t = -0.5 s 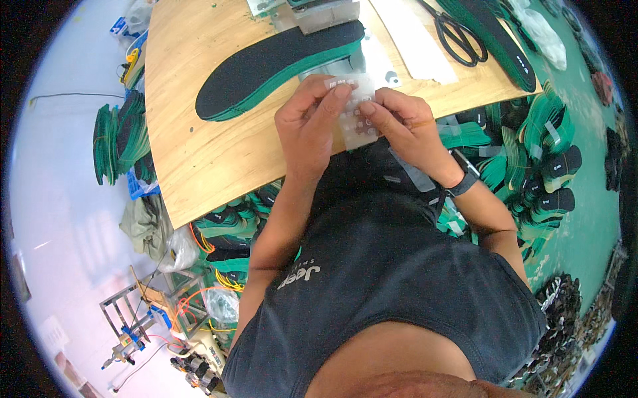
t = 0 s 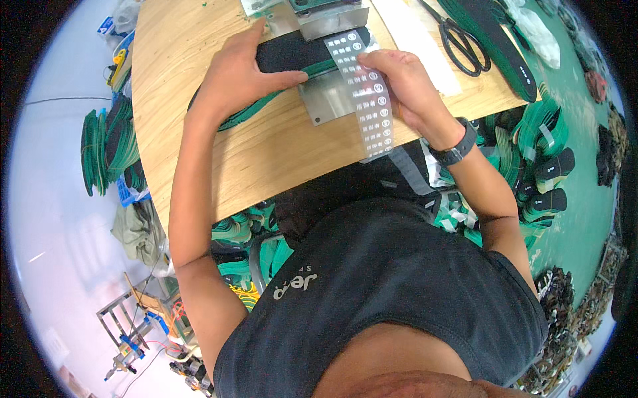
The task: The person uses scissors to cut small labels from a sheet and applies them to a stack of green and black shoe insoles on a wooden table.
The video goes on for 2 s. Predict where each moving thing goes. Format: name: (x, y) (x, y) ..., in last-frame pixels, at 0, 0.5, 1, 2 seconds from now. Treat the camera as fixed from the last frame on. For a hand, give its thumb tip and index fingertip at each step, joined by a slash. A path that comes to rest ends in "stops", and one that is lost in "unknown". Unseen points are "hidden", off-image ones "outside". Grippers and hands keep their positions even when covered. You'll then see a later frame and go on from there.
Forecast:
translucent strip of printed labels: (367, 95) (366, 97) (365, 101) (392, 103)
black and green insole: (274, 58) (276, 60) (278, 62) (257, 60)
left hand: (294, 71)/(264, 23) (301, 76)/(277, 37) (302, 77)/(279, 39) (257, 55)/(257, 56)
right hand: (364, 58)/(358, 71) (361, 56)/(356, 67) (358, 53)/(352, 65) (406, 48)/(398, 54)

